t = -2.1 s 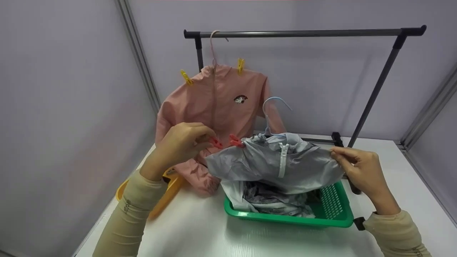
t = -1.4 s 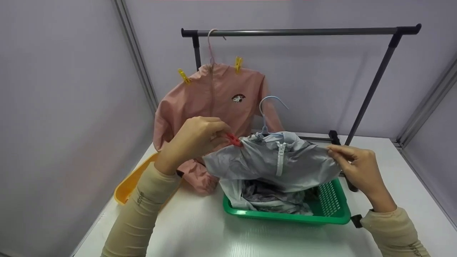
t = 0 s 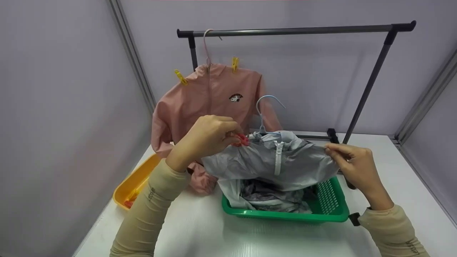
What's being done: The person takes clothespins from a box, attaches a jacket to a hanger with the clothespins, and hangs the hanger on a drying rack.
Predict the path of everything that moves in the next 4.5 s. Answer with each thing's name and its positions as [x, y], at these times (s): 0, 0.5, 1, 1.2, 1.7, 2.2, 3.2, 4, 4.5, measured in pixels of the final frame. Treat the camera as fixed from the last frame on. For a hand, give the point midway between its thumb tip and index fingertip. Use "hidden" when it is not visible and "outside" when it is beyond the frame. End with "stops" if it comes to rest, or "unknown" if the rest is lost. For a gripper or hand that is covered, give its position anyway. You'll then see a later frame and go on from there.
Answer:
light blue hanger: [262, 126] [262, 126] [262, 126] [263, 126] [258, 108] [257, 108] [259, 127] [259, 128] [262, 118]
red clothespin: [243, 138] [249, 137] [257, 136] [261, 135] [276, 136] [292, 138] [309, 144] [314, 142] [315, 141]
left hand: [239, 138] [245, 136] [253, 134] [256, 134] [271, 135] [291, 138] [308, 143] [318, 142] [295, 140]

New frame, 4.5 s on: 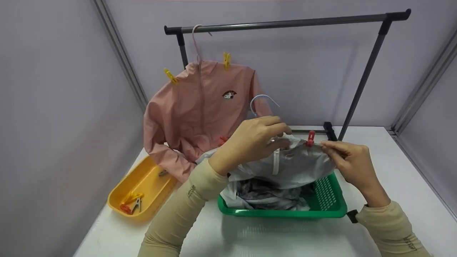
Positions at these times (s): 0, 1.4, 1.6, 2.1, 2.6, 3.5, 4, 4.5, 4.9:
gray and white zip jacket: [271, 170] [271, 168] [271, 167] [270, 166] [269, 164] [268, 158] [265, 150] [265, 152] [265, 157]
light blue hanger: [256, 116] [261, 122] [261, 122] [261, 121] [263, 118] [258, 108] [253, 88] stops
red clothespin: [311, 138] [314, 136] [314, 135] [313, 136] [315, 134] [312, 124] [311, 100] stops
red clothespin: [224, 140] [230, 138] [229, 138] [229, 137] [229, 132] [225, 124] [219, 109] stops
left hand: [289, 139] [219, 146] [220, 151] [219, 149] [217, 145] [213, 137] [208, 125] stops
right hand: [322, 147] [324, 144] [324, 143] [323, 144] [323, 143] [322, 144] [321, 147] [318, 157] [315, 171]

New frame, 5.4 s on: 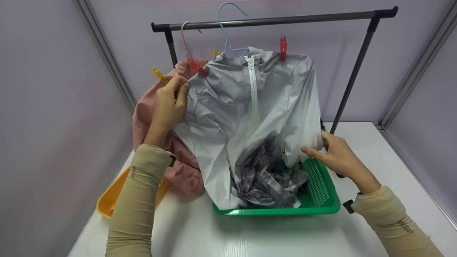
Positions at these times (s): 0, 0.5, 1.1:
right hand: [304, 143] [306, 159] unknown

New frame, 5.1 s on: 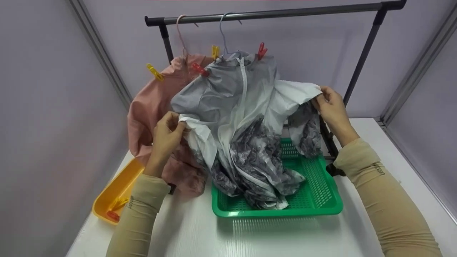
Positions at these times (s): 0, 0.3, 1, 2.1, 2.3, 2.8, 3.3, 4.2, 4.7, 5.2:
left hand: [183, 122] [188, 136] [190, 151] [211, 186] [212, 187] [217, 197] [216, 199] [216, 198] [216, 189] [214, 183]
right hand: [313, 91] [300, 109] [282, 146] [266, 186] [266, 187] [270, 184] [273, 169] [280, 120] [286, 131] [300, 141]

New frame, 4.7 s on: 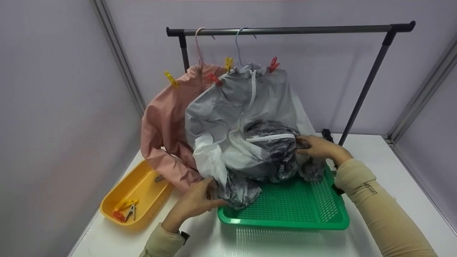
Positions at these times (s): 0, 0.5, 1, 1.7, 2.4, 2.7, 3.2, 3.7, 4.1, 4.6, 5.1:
left hand: [221, 198] [219, 192] [218, 154] [226, 122] [234, 147] [232, 150] [236, 158] [230, 169] [227, 163] [226, 146] [229, 149]
right hand: [294, 145] [308, 156] [313, 160] [315, 161] [316, 161] [317, 163] [321, 165] [318, 151] [311, 136] [304, 132] [300, 145]

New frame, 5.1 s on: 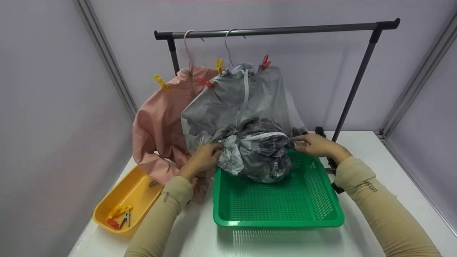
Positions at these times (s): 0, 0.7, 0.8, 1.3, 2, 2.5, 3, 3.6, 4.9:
left hand: [222, 150] [219, 157] [218, 159] [220, 172] [223, 173] [221, 177] [220, 177] [247, 172] [226, 152]
right hand: [292, 144] [276, 168] [274, 170] [271, 170] [277, 141] [289, 139] [295, 146] [312, 162] [320, 182]

